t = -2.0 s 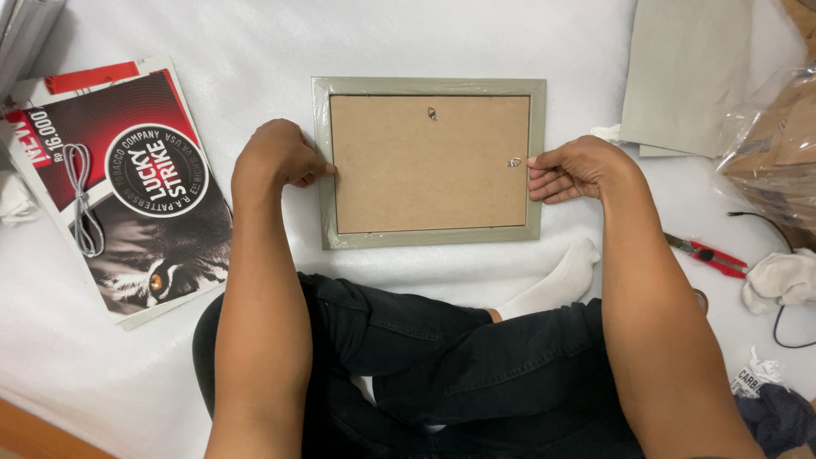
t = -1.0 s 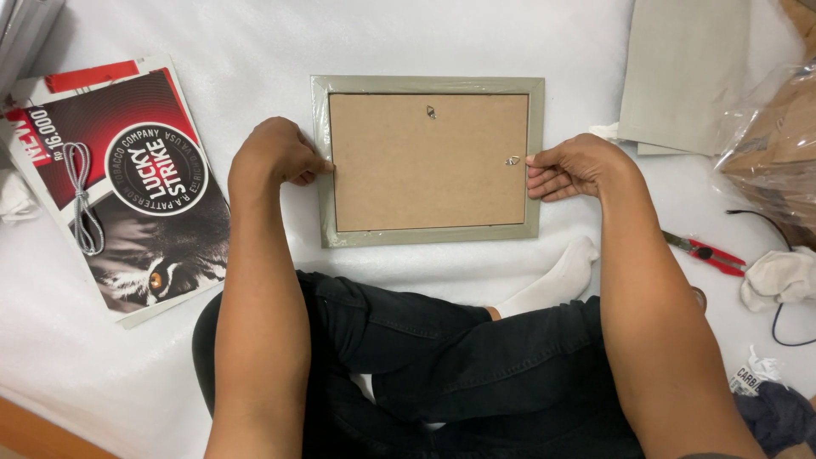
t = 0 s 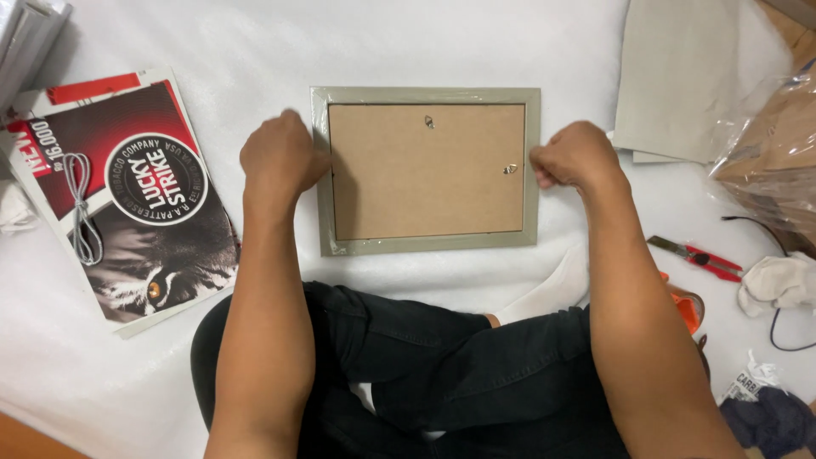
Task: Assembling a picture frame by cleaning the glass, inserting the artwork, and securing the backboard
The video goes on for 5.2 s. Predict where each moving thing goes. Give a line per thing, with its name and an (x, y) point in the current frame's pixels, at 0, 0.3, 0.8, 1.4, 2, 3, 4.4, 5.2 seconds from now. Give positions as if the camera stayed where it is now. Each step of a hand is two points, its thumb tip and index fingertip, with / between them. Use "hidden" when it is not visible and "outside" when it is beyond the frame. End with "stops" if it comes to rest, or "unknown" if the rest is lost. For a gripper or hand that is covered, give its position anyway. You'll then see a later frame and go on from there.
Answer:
picture frame with grey-green back and brown backboard: (427, 171) (427, 171) (427, 171) (427, 171) (427, 171) (427, 171) (441, 155) (477, 102)
left hand: (316, 167)/(295, 143) (363, 139)/(358, 93) (362, 134)/(365, 96) (365, 126)/(367, 97) (341, 228)/(335, 205) (366, 235)/(347, 223) (335, 180)/(313, 187) (246, 129)/(268, 77)
right hand: (531, 157)/(541, 166) (485, 148)/(495, 103) (487, 147)/(489, 96) (492, 143)/(491, 97) (495, 242)/(505, 236) (505, 228)/(508, 210) (537, 187)/(542, 184) (693, 101)/(635, 96)

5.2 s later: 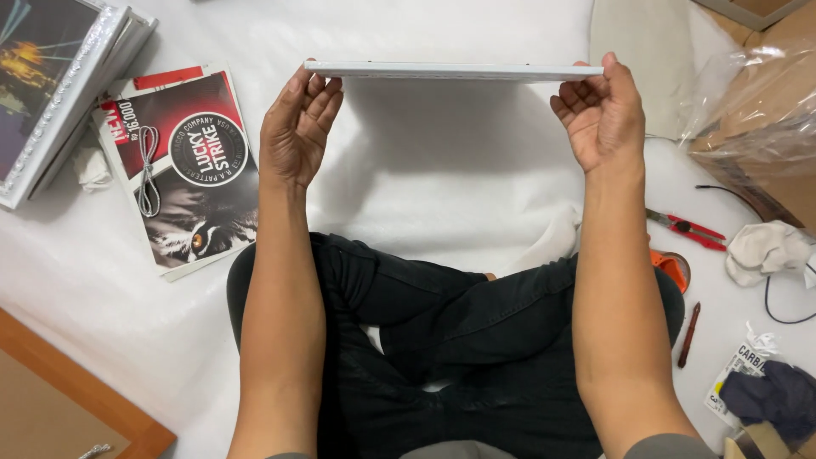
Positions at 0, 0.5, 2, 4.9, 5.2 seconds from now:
picture frame with grey-green back and brown backboard: (454, 70) (447, 117) (139, 184) outside outside
left hand: (295, 83)/(313, 62) (337, 107)/(346, 115) (111, 286)/(126, 292) (360, 82)/(333, 55) (289, 65)/(296, 63)
right hand: (616, 59)/(580, 68) (560, 122)/(556, 132) (209, 219)/(230, 200) outside (367, 222)/(356, 229)

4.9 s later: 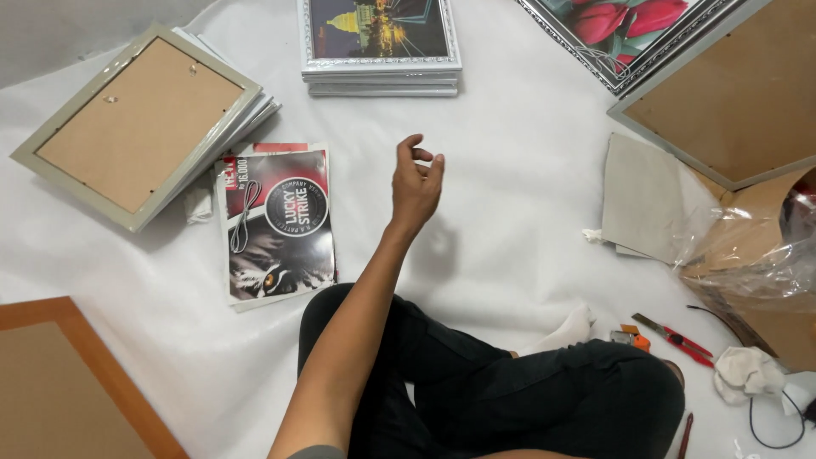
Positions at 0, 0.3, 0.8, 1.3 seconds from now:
left hand: (438, 160)/(420, 140) (383, 141)/(382, 140) (372, 137)/(388, 130) (378, 134)/(395, 124)
right hand: outside (433, 256)/(420, 261) (495, 68)/(499, 78) (493, 57)/(504, 65)

